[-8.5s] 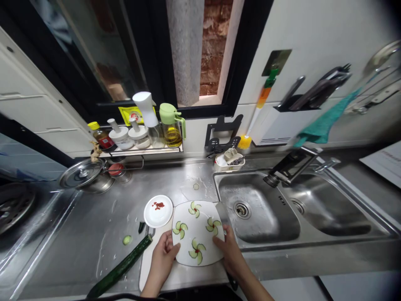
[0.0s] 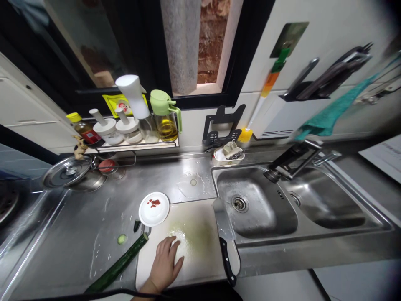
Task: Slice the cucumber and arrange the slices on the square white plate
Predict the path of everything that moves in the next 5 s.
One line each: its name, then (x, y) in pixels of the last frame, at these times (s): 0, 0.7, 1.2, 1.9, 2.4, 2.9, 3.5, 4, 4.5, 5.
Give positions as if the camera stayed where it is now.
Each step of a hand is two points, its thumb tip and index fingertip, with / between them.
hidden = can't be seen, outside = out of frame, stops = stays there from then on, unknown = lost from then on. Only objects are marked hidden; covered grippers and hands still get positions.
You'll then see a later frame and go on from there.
empty square white plate: hidden hidden hidden (236, 214) (195, 182) (193, 185) stops
left hand: (180, 255)/(180, 241) (179, 255)/(180, 241) (180, 256)/(179, 241) (180, 256)/(180, 241) (180, 255)/(180, 240) (180, 254)/(180, 240) (179, 254)/(180, 240) (180, 253)/(179, 240) (154, 246)/(151, 237) (149, 247)/(150, 234)

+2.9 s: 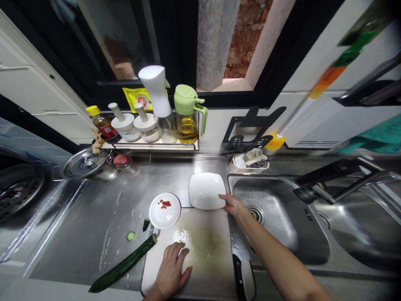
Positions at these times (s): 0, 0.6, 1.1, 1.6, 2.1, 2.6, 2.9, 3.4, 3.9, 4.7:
black-handled kitchen knife: (237, 254) (237, 254) (237, 254) (237, 251) (237, 248) (229, 265) (223, 259) (220, 251) (215, 266) (213, 275)
long green cucumber: (125, 266) (125, 266) (125, 266) (125, 266) (135, 269) (183, 269) (183, 266) stops
left hand: (188, 266)/(189, 250) (187, 266)/(189, 250) (188, 265)/(188, 250) (162, 253)/(160, 242) (157, 253)/(159, 239) (206, 256)/(211, 246) (205, 255)/(212, 246) (207, 256)/(212, 248) (207, 256)/(211, 251) (206, 256)/(210, 252)
right hand: (216, 192)/(216, 187) (218, 196)/(220, 196) (217, 195)/(224, 196) (231, 248)/(236, 249) (238, 261)/(239, 253) (239, 285)/(232, 265) (230, 281)/(224, 265) (234, 280)/(223, 260) outside/(220, 277) outside/(222, 287)

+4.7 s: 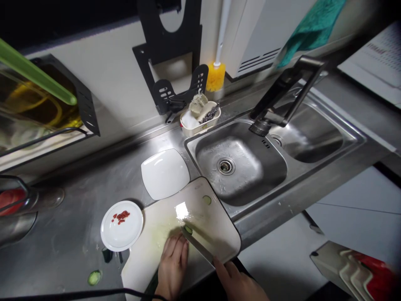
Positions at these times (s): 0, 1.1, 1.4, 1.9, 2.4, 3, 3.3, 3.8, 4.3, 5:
black-handled kitchen knife: (202, 248) (198, 243) (196, 242) (194, 237) (191, 235) (203, 250) (203, 249) (199, 244) (195, 240) (194, 235)
right hand: (234, 283)/(211, 259) (232, 277)/(210, 258) (228, 275)/(208, 256) (221, 265)/(204, 251) (216, 256)/(202, 244) (237, 286)/(213, 263) (237, 284)/(215, 264) (233, 276)/(212, 263) (224, 268)/(207, 256) (219, 258)/(205, 250)

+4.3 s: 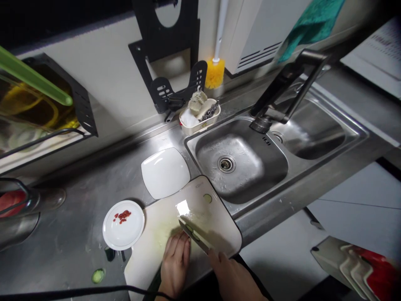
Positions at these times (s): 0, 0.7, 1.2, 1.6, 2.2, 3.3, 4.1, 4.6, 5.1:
black-handled kitchen knife: (197, 238) (195, 233) (205, 248) (204, 248) (200, 242) (194, 234) (203, 248) (204, 247) (200, 243)
right hand: (226, 266)/(209, 254) (220, 256)/(206, 248) (240, 283)/(217, 263) (241, 284)/(217, 263) (233, 275)/(213, 261) (217, 258)/(204, 250) (236, 282)/(216, 266) (238, 280)/(215, 264) (233, 275)/(214, 264)

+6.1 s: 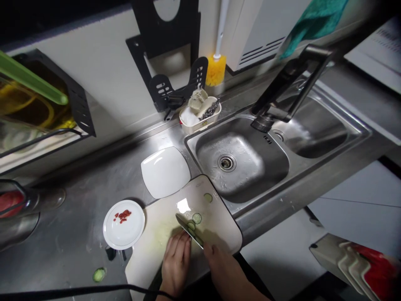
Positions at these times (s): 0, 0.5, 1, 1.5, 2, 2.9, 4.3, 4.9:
black-handled kitchen knife: (193, 233) (199, 235) (204, 248) (201, 245) (198, 239) (202, 229) (200, 243) (196, 238)
right hand: (216, 257)/(204, 251) (229, 263)/(212, 254) (238, 281)/(218, 267) (235, 276)/(215, 264) (228, 270)/(211, 260) (224, 256)/(210, 250) (234, 278)/(215, 266) (223, 265)/(209, 260)

